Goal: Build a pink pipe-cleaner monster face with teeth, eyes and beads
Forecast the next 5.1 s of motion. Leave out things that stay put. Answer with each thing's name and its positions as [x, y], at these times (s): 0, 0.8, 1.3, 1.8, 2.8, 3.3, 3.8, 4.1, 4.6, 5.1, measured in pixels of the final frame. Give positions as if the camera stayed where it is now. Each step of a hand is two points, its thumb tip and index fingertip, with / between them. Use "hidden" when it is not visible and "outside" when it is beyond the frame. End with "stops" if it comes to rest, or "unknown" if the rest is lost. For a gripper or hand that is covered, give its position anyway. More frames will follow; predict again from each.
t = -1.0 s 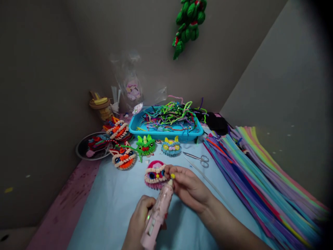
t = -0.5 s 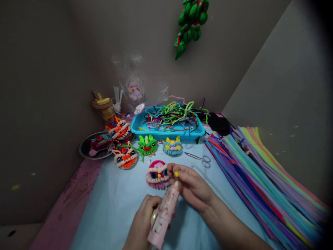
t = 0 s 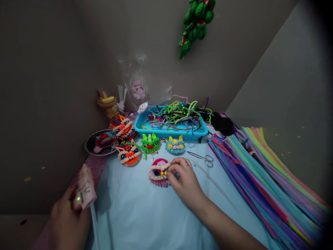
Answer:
pink hot glue gun: [135, 200] [95, 186] [95, 186] [88, 190] [77, 199] stops
right hand: [172, 173]/[169, 176] [165, 177]/[161, 165] [163, 172]/[159, 167] [163, 171]/[158, 168] [166, 173]/[161, 167] [172, 175]/[166, 171] [168, 177]/[161, 173] [167, 178]/[159, 173] [172, 175]/[164, 172] [172, 175]/[164, 172]

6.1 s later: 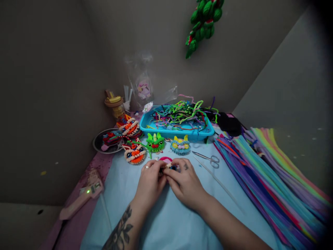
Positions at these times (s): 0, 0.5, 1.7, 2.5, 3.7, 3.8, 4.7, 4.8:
left hand: [164, 175]/[167, 166] [163, 175]/[166, 166] [162, 174]/[164, 164] [163, 174]/[164, 165] [154, 169]/[153, 160] [153, 168]/[152, 161] [157, 174]/[161, 164] [157, 175]/[160, 163]
right hand: [170, 176]/[163, 172] [180, 172]/[171, 169] [171, 169]/[166, 165] [172, 169]/[166, 164] [182, 166]/[177, 157] [182, 167]/[176, 159] [179, 166]/[173, 164] [180, 166]/[174, 163]

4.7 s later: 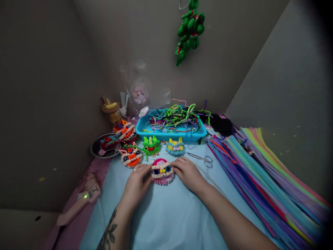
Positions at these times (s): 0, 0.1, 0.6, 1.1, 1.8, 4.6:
left hand: [153, 176]/[156, 166] [153, 177]/[156, 165] [159, 176]/[159, 165] [142, 165]/[138, 157] [144, 167]/[146, 165] [148, 171]/[150, 168]
right hand: [174, 168]/[168, 166] [175, 167]/[169, 165] [168, 171]/[164, 164] [186, 163]/[185, 165] [182, 163]/[181, 165] [199, 198]/[194, 192]

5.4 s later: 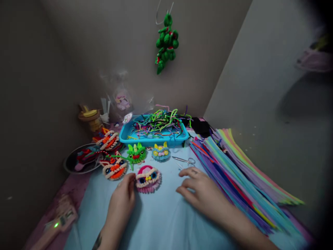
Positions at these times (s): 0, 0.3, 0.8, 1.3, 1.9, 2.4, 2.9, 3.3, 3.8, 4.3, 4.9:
short orange pipe cleaner: [202, 149] [202, 149] [202, 149] [202, 149] [202, 149] [202, 145] [230, 132] [194, 148] [153, 165] [152, 174] [163, 177]
translucent glue stick: [196, 184] [196, 184] [196, 184] [196, 184] [196, 184] [196, 184] [196, 184] [196, 184] [180, 172] [164, 176] [159, 180]
left hand: [133, 182]/[136, 177] [139, 184]/[140, 174] [134, 189]/[140, 177] [136, 187]/[137, 176] [139, 187]/[139, 176] [140, 185]/[138, 176] [135, 183]/[134, 176] [153, 204]/[158, 188] [156, 171]/[161, 173] [151, 178]/[156, 178] [158, 185]/[164, 189]
right hand: [181, 185]/[182, 190] [222, 166]/[223, 162] [212, 168]/[212, 158] [221, 162]/[221, 159] [220, 172]/[219, 164] [209, 149]/[207, 147] [224, 131]/[223, 127] [158, 200]/[153, 206] [185, 173]/[182, 170] [171, 179]/[167, 179] [170, 182]/[164, 175]

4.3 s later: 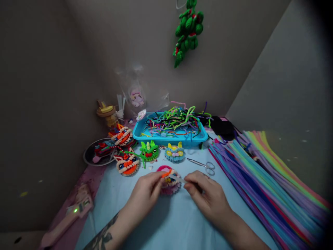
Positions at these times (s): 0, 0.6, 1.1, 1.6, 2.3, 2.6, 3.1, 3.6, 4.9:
short orange pipe cleaner: [165, 174] [176, 180] [179, 183] [174, 188] [171, 191] [172, 192] [176, 198] [177, 192] [179, 187]
translucent glue stick: [179, 178] [173, 182] [173, 183] [170, 182] [165, 188] [164, 192] [168, 194] [173, 187] [173, 188]
left hand: [164, 179]/[170, 179] [172, 188]/[178, 193] [170, 192]/[179, 196] [175, 193]/[184, 193] [177, 190]/[181, 199] [171, 197]/[177, 196] [174, 198]/[179, 202] [176, 197]/[184, 193] [177, 192]/[179, 195]
right hand: [188, 184]/[183, 183] [186, 187]/[180, 179] [184, 186]/[178, 180] [185, 188]/[176, 180] [187, 197]/[174, 191] [184, 201]/[173, 193] [180, 201]/[173, 194] [185, 189]/[177, 186] [181, 186]/[181, 189]

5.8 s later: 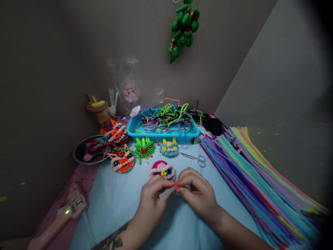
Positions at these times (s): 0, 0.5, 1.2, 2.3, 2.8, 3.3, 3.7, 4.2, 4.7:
short orange pipe cleaner: [176, 186] [177, 184] [173, 184] [177, 180] [174, 184] [178, 180] [178, 179] [176, 180] [172, 185]
translucent glue stick: [168, 192] [168, 188] [164, 184] [168, 180] [166, 184] [170, 181] [169, 182] [167, 179] [164, 184]
right hand: [177, 186]/[178, 189] [177, 183]/[178, 185] [178, 185]/[174, 183] [181, 180]/[178, 180] [178, 186]/[172, 182] [181, 179]/[177, 180] [181, 180]/[177, 178] [181, 181]/[177, 182] [178, 188]/[172, 185]

